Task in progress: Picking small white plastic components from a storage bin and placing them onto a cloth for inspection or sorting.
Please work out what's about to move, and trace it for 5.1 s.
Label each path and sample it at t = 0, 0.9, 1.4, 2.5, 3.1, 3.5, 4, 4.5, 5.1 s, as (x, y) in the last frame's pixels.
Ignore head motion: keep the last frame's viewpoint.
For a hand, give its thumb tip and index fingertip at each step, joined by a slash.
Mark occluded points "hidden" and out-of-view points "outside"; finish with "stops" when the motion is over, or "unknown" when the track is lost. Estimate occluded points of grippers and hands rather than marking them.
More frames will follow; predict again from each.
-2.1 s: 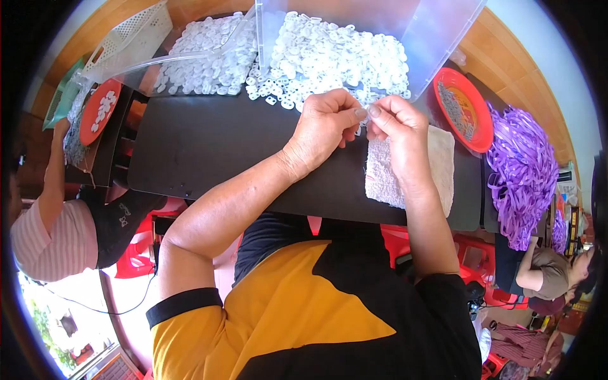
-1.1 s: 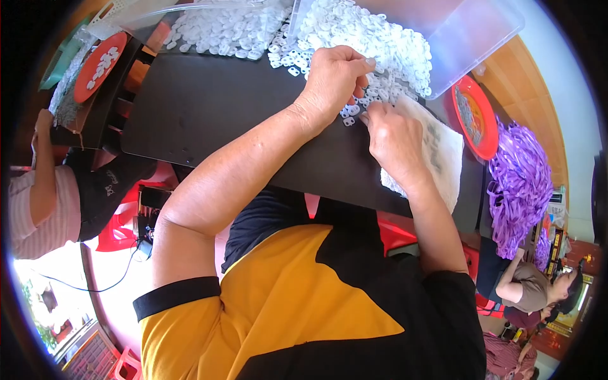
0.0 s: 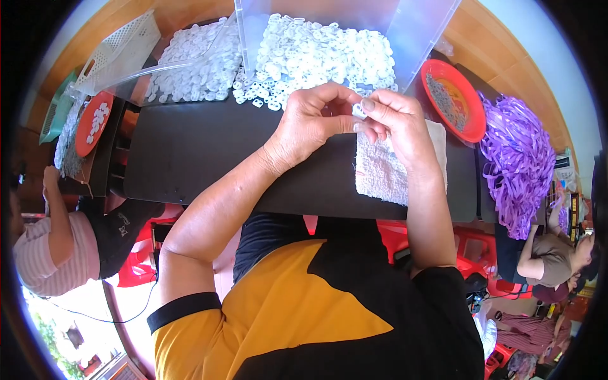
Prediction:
small white plastic buckle piece: (359, 111) (358, 119) (354, 125) (295, 46) hidden hidden hidden hidden hidden
small white plastic cap: (360, 109) (358, 118) (354, 124) (295, 45) hidden hidden hidden hidden hidden
left hand: (357, 123)/(356, 106) (363, 133)/(353, 115) (357, 133)/(344, 123) (309, 55)/(280, 45) (321, 112)/(325, 108) (340, 128)/(343, 120) (368, 134)/(363, 129) (366, 106)/(366, 114) (338, 129)/(338, 123)
right hand: (365, 101)/(363, 113) (366, 103)/(362, 119) (360, 114)/(358, 127) (378, 88)/(373, 107) (391, 121)/(392, 121) (395, 146)/(386, 147) (398, 140)/(398, 138) (380, 115)/(386, 109) (366, 92)/(369, 95)

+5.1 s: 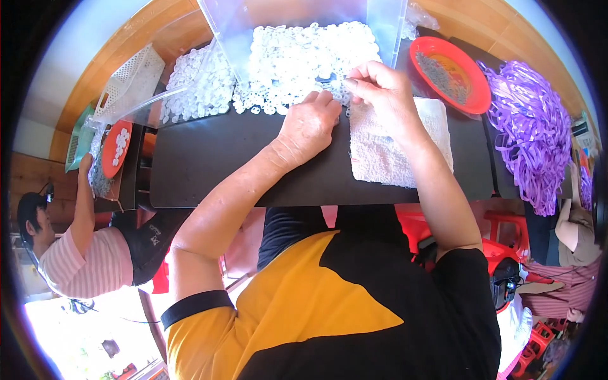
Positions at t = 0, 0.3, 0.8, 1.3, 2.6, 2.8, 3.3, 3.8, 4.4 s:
small white plastic buckle piece: hidden hidden (349, 93) (339, 92) (333, 96) (336, 91) (340, 95) (335, 99) (341, 96)
left hand: (335, 123)/(334, 116) (330, 105)/(326, 103) (345, 92)/(348, 92) (331, 92)/(336, 88) (333, 100)/(335, 91) (331, 95)/(331, 87) (336, 96)/(336, 99) stops
right hand: (348, 82)/(352, 83) (348, 83)/(350, 82) (353, 80)/(355, 79) (343, 90)/(346, 89) (336, 95)/(340, 98) (342, 93)/(345, 95) (346, 92)/(350, 92) (338, 96)/(342, 97) (348, 92)/(348, 91)

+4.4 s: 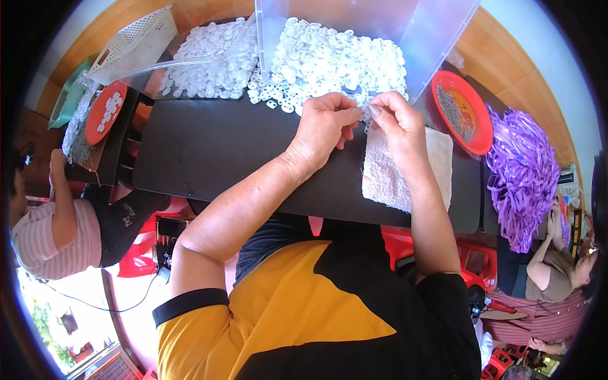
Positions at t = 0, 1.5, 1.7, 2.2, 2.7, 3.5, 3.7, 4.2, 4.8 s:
small white plastic buckle piece: (366, 111) (365, 112) (364, 113) (365, 113) (360, 110) (355, 98) (353, 95) (350, 88) (354, 95)
left hand: (361, 111)/(359, 115) (360, 111)/(357, 116) (362, 113)/(359, 117) (362, 114)/(359, 120) (361, 110)/(359, 112) (338, 85)/(344, 87) (336, 84)/(343, 87) (347, 88)/(352, 93) (354, 96)/(354, 99)
right hand: (373, 109)/(374, 108) (374, 110)/(374, 104) (370, 111)/(370, 109) (370, 91)/(373, 90) (368, 80)/(366, 71) (336, 117)/(334, 114) (332, 119)/(327, 114) (379, 87)/(374, 86) (375, 90)/(370, 90)

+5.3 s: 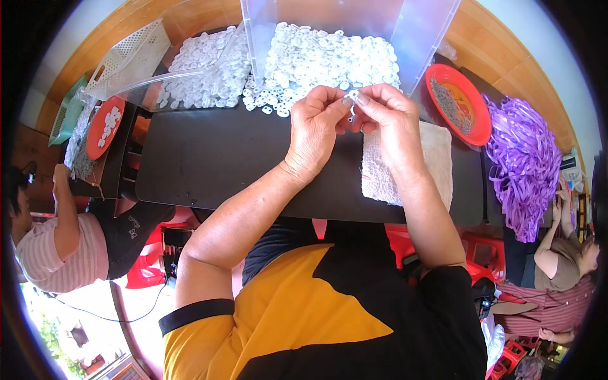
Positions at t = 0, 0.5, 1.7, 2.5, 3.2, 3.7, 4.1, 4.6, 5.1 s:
small white plastic buckle piece: (350, 99) (354, 103) (353, 105) (358, 104) (331, 80) (332, 82) (338, 84) (366, 112) (367, 122)
small white plastic cap: hidden hidden hidden hidden hidden (348, 136) (347, 131) (368, 111) (367, 121)
left hand: (348, 99)/(349, 101) (350, 103)/(350, 108) (350, 104)/(349, 110) (353, 102)/(350, 107) (330, 82)/(332, 87) (331, 86)/(334, 91) (335, 88)/(338, 97) (358, 118)/(362, 105) (375, 136)/(368, 119)
right hand: (360, 96)/(356, 96) (360, 97)/(359, 100) (359, 100)/(357, 107) (363, 100)/(361, 106) (352, 132)/(356, 130) (355, 137)/(356, 136) (352, 133)/(356, 132) (372, 108)/(370, 117) (376, 113)/(373, 128)

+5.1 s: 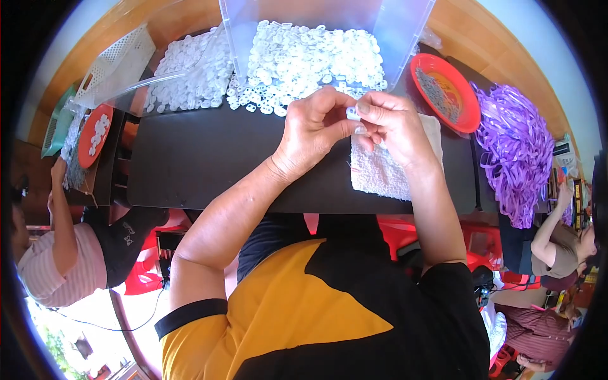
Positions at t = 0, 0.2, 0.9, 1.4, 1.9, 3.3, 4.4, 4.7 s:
left hand: (361, 127)/(353, 111) (356, 123)/(349, 109) (143, 43)/(135, 35) (340, 138)/(343, 132) (381, 140)/(379, 140) (374, 138)/(374, 135) (377, 125)/(377, 129) (356, 100)/(359, 104)
right hand: (361, 103)/(358, 119) (357, 104)/(354, 119) (398, 143)/(397, 143) (418, 146)/(417, 144) (409, 146)/(410, 137) (388, 133)/(393, 134) (388, 132)/(386, 124) (373, 107)/(371, 102)

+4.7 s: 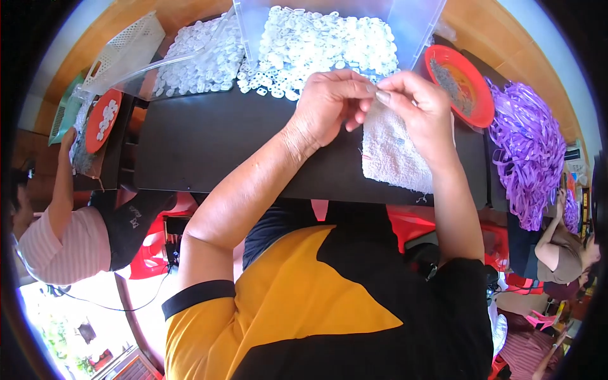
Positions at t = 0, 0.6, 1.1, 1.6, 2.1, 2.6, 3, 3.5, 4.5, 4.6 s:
small white plastic buckle piece: hidden (320, 130) (327, 121) (335, 111) (353, 92) (372, 83) (362, 85) (357, 84) (354, 91) (353, 92)
left hand: (369, 87)/(372, 91) (312, 131)/(305, 126) (315, 133)/(309, 129) (334, 115)/(332, 105) (356, 110)/(349, 88) (368, 86)/(367, 88) (358, 86)/(358, 84) (350, 82)/(352, 85) (350, 89)/(350, 91) (350, 89)/(350, 91)
right hand: (386, 95)/(385, 89) (362, 90)/(361, 86) (357, 95)/(356, 92) (355, 97)/(353, 94) (360, 93)/(361, 89) (378, 81)/(383, 77) (370, 86)/(373, 82) (369, 85)/(371, 81) (357, 91)/(359, 91) (358, 91)/(360, 92)

